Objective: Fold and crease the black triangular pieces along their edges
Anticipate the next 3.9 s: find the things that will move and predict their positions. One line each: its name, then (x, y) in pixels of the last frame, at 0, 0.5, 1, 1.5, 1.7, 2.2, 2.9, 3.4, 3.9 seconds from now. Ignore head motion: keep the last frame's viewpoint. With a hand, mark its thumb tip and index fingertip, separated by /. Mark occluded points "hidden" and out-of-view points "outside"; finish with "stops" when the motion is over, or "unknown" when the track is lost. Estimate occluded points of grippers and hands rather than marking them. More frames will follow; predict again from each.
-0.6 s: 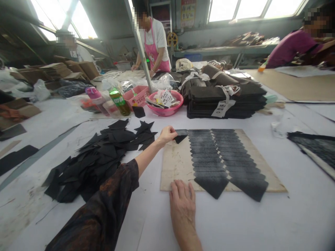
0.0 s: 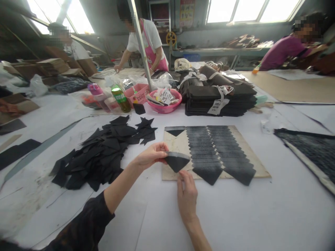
black triangular fabric piece: (177, 161) (175, 247) (181, 241) (182, 242) (180, 243) (178, 246) stops
left hand: (170, 155)/(167, 152) (169, 234)/(168, 223) (162, 231)/(161, 219) (170, 231)/(169, 235) (170, 229)/(168, 234) (170, 229)/(171, 223) (168, 232)/(171, 229) stops
right hand: (180, 177)/(179, 172) (183, 234)/(184, 213) (190, 248)/(186, 239) (188, 242)/(185, 233) (181, 235)/(182, 230) (182, 235)/(179, 228) (183, 236)/(177, 226) (184, 238)/(176, 229) (184, 238)/(176, 230)

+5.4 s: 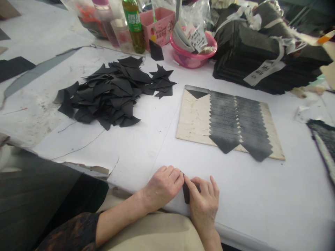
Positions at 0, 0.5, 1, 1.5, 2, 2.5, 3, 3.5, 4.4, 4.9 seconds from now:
black triangular fabric piece: (186, 190) (185, 189) (188, 192) (189, 192) (191, 193) (192, 195) (194, 194) (195, 194) (192, 190) (192, 190)
left hand: (179, 179)/(182, 177) (179, 182)/(184, 177) (180, 183)/(185, 177) (182, 184)/(186, 178) (183, 187)/(189, 181) (185, 189)/(191, 185) (188, 191)/(195, 184) (189, 192)/(196, 187) (194, 197)/(200, 192) (196, 201)/(205, 196)
right hand: (193, 184)/(186, 178) (191, 183)/(185, 177) (198, 188)/(192, 182) (198, 190)/(191, 183) (202, 194)/(198, 188) (207, 196)/(197, 189) (206, 197)/(201, 191) (208, 198)/(199, 192) (213, 204)/(204, 196) (215, 207)/(208, 201)

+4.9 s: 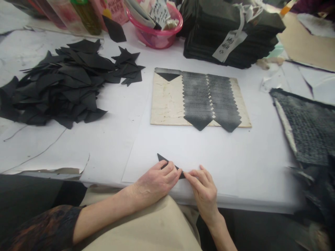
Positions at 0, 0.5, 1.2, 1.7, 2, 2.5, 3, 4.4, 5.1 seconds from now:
black triangular fabric piece: (170, 168) (169, 167) (169, 167) (171, 166) (171, 166) (173, 168) (179, 185) (177, 199) (175, 200)
left hand: (174, 177)/(182, 171) (176, 179)/(181, 175) (177, 180)/(186, 174) (179, 182)/(185, 177) (180, 181)/(187, 175) (181, 174)/(183, 172) (178, 187)/(180, 188) (183, 199)/(188, 201) (184, 200)/(189, 202)
right hand: (192, 178)/(184, 174) (192, 178)/(185, 174) (194, 181)/(188, 176) (197, 181)/(193, 178) (197, 181)/(192, 178) (195, 180)/(192, 176) (192, 189)/(191, 185) (192, 203)/(196, 191) (195, 201)/(193, 201)

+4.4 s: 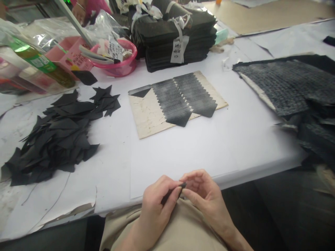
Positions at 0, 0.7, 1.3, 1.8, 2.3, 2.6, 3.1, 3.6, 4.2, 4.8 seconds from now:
black triangular fabric piece: (173, 192) (170, 193) (169, 195) (169, 193) (169, 193) (171, 190) (172, 191) (174, 184) (170, 184) (165, 181)
left hand: (178, 190)/(183, 190) (179, 190)/(183, 190) (178, 190)/(179, 195) (178, 189)/(180, 192) (177, 187)/(179, 193) (177, 184)/(178, 193) (175, 183)/(175, 193) (160, 182)/(159, 191) (155, 181)/(153, 190) (151, 179)/(148, 186)
right hand: (185, 189)/(187, 179) (186, 186)/(186, 188) (184, 188)/(183, 179) (184, 188)/(185, 186) (185, 182)/(185, 186) (184, 178)/(183, 173) (182, 177)/(184, 183) (190, 168)/(192, 175) (191, 165)/(183, 165) (180, 169)/(181, 178)

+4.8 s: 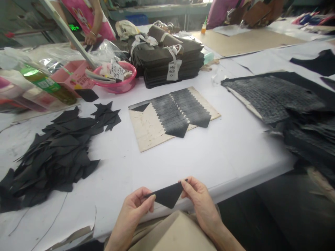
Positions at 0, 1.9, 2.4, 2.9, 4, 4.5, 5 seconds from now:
black triangular fabric piece: (140, 107) (140, 107) (143, 107) (142, 106) (150, 157) (167, 187) (171, 181)
left hand: (155, 193)/(152, 201) (132, 107)/(130, 108) (134, 105)/(131, 105) (135, 103)/(134, 105) (137, 155)/(135, 154) (152, 188)/(154, 183) (143, 175)/(140, 181)

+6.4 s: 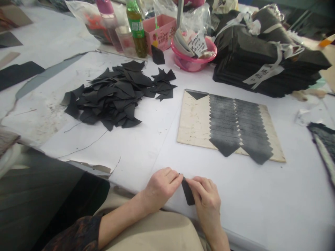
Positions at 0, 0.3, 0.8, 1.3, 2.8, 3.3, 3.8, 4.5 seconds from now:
left hand: (179, 179)/(183, 178) (179, 180)/(182, 178) (178, 179)/(181, 178) (178, 179)/(181, 177) (177, 184)/(182, 179) (178, 186)/(184, 180) (177, 186)/(185, 180) (181, 190)/(189, 183)
right hand: (193, 184)/(188, 181) (194, 185)/(187, 179) (194, 185)/(186, 180) (193, 186)/(185, 180) (190, 184)/(184, 179) (200, 192)/(191, 182) (199, 192)/(190, 182) (204, 197)/(195, 189)

